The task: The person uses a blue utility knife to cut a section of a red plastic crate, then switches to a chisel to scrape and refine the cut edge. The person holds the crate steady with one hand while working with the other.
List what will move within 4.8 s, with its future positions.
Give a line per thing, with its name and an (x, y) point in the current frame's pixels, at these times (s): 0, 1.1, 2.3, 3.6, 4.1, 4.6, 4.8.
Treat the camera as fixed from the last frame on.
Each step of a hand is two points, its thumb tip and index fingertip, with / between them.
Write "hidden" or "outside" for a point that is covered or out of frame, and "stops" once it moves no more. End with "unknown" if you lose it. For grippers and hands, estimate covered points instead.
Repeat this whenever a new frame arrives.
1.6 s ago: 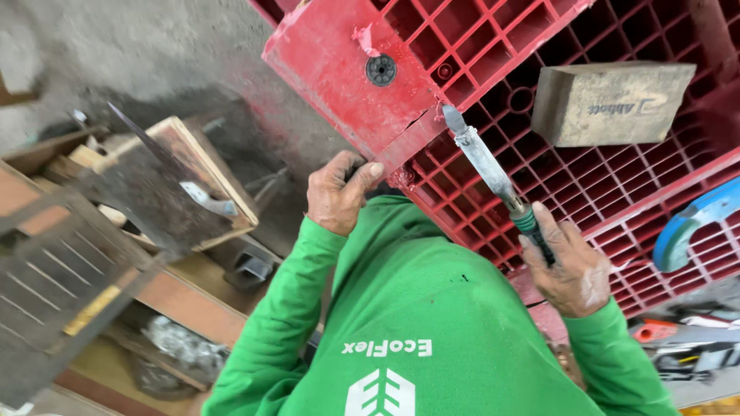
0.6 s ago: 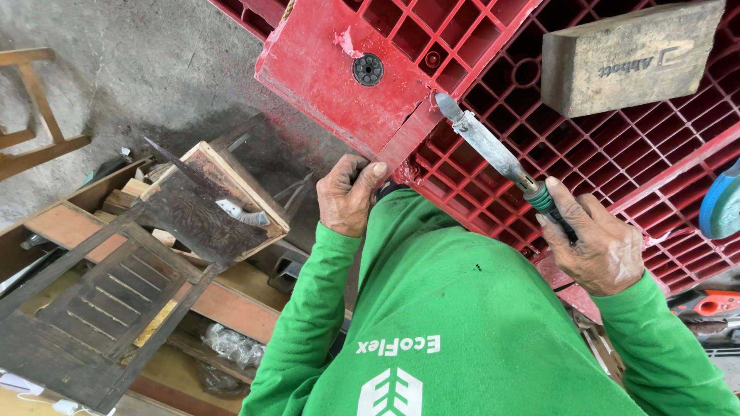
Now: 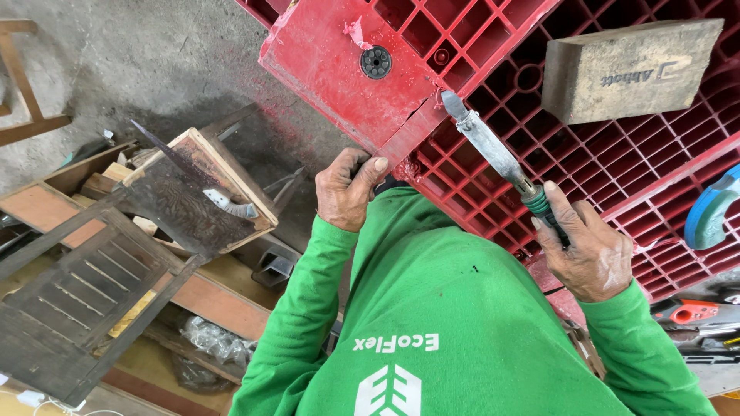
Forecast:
green-handled chisel-like heating tool: (506, 165) (522, 171) stops
right hand: (539, 223)/(551, 181) (546, 235)/(563, 195) (550, 227)/(562, 184) stops

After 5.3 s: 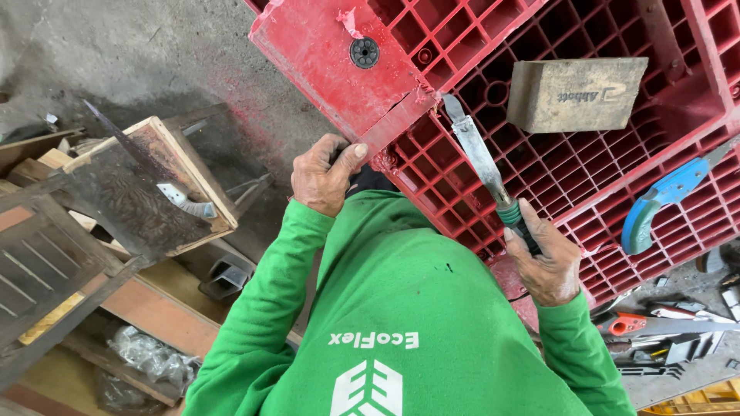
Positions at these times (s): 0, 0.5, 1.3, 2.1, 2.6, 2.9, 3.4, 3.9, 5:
green-handled chisel-like heating tool: (488, 172) (480, 171) (479, 166) (479, 172) (473, 171) (466, 171) (458, 182) (446, 184) (450, 184)
left hand: (361, 146)/(352, 153) (363, 144)/(353, 151) (365, 144)/(345, 125) (372, 151)/(369, 127) (374, 156)/(367, 128) (373, 153)/(366, 125) (373, 152)/(368, 126) (374, 152)/(371, 127) (379, 146)/(373, 119)
right hand: (506, 232)/(522, 198) (503, 231)/(518, 197) (498, 225)/(516, 185) (497, 230)/(514, 191) (490, 227)/(508, 190) (482, 228)/(500, 191) (453, 248)/(474, 218) stops

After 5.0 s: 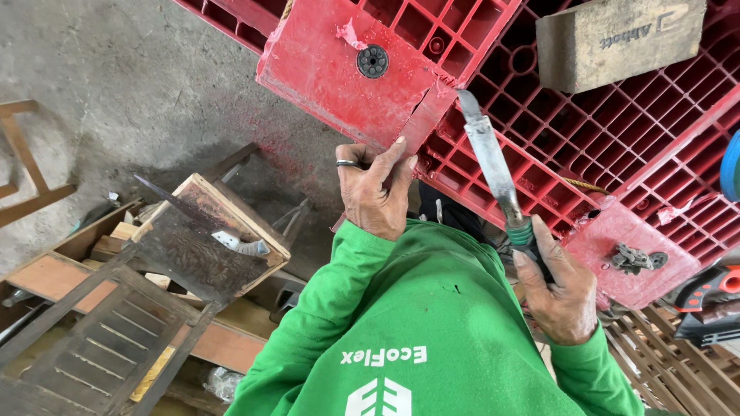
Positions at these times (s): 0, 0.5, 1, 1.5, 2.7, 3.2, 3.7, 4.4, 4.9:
green-handled chisel-like heating tool: (501, 183) (481, 173) (473, 175) (472, 182) (449, 177) (441, 177) (440, 176) (444, 176) (441, 183)
left hand: (413, 164)/(400, 140) (412, 163)/(399, 139) (405, 164)/(387, 146) (410, 158)/(405, 177) (413, 152)/(416, 163) stops
right hand: (517, 254)/(534, 214) (495, 246)/(514, 205) (486, 251)/(506, 207) (479, 251)/(502, 209) (430, 252)/(467, 213) (413, 249)/(456, 212) (412, 249)/(455, 212) (419, 248)/(458, 214) (421, 254)/(455, 221)

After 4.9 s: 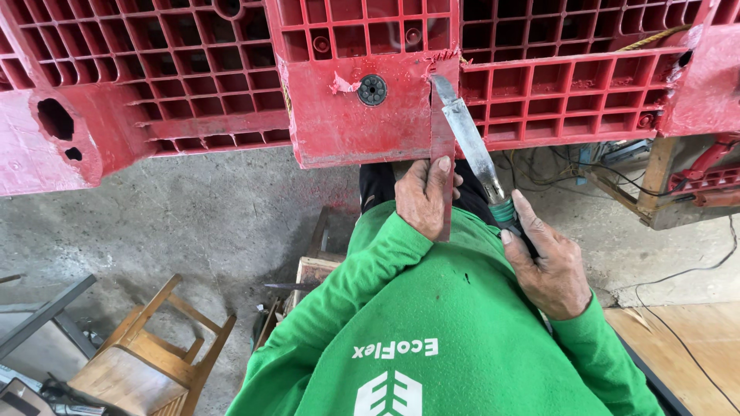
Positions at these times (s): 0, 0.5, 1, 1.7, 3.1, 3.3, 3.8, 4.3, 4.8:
left hand: (444, 159)/(452, 167) (451, 161)/(454, 172) (453, 162)/(454, 171) (453, 164)/(454, 174) (451, 159)/(445, 169) (449, 161)/(444, 171) (438, 162)/(441, 171) stops
right hand: (505, 237)/(517, 191) (500, 241)/(516, 191) (499, 241)/(515, 193) (499, 239)/(515, 191) (501, 236)/(516, 189) (509, 231)/(522, 183) (518, 219)/(523, 171) (529, 219)/(531, 174) (522, 237)/(529, 192)

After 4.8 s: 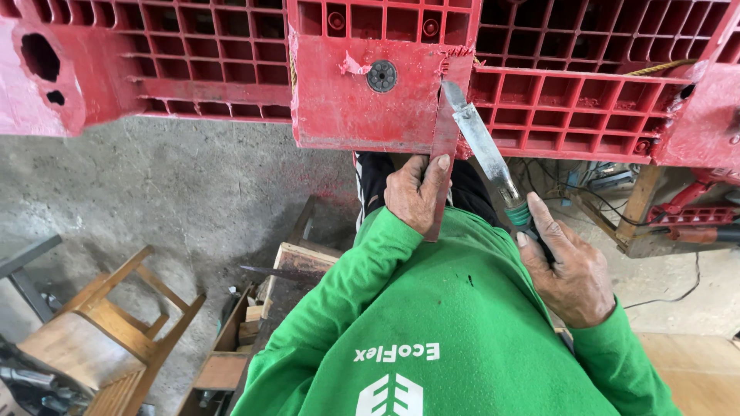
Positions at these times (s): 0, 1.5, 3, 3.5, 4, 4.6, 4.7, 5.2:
green-handled chisel-like heating tool: (494, 169) (482, 172) (482, 175) (477, 176) (474, 174) (473, 170) (477, 173) (471, 179)
right hand: (520, 241)/(532, 196) (498, 240)/(515, 194) (494, 247)/(513, 204) (482, 252)/(506, 206) (483, 245)/(503, 200) (489, 240)/(505, 198) (491, 243)/(507, 201) (481, 252)/(500, 210)

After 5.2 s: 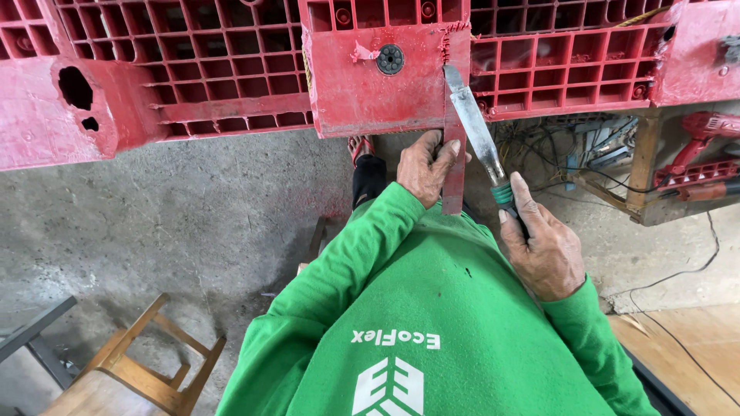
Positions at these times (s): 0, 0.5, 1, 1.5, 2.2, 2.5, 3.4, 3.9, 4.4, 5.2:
green-handled chisel-like heating tool: (484, 150) (485, 149) (496, 143) (502, 140) (489, 152) (484, 156) (480, 152) (481, 151) (483, 151) (477, 155)
right hand: (503, 221)/(517, 175) (506, 216)/(517, 170) (529, 205)/(532, 161) (538, 198)/(538, 154) (518, 216)/(526, 175) (506, 224)/(519, 178) (502, 221)/(513, 174) (504, 219)/(514, 171) (509, 218)/(516, 168) (508, 227)/(517, 184)

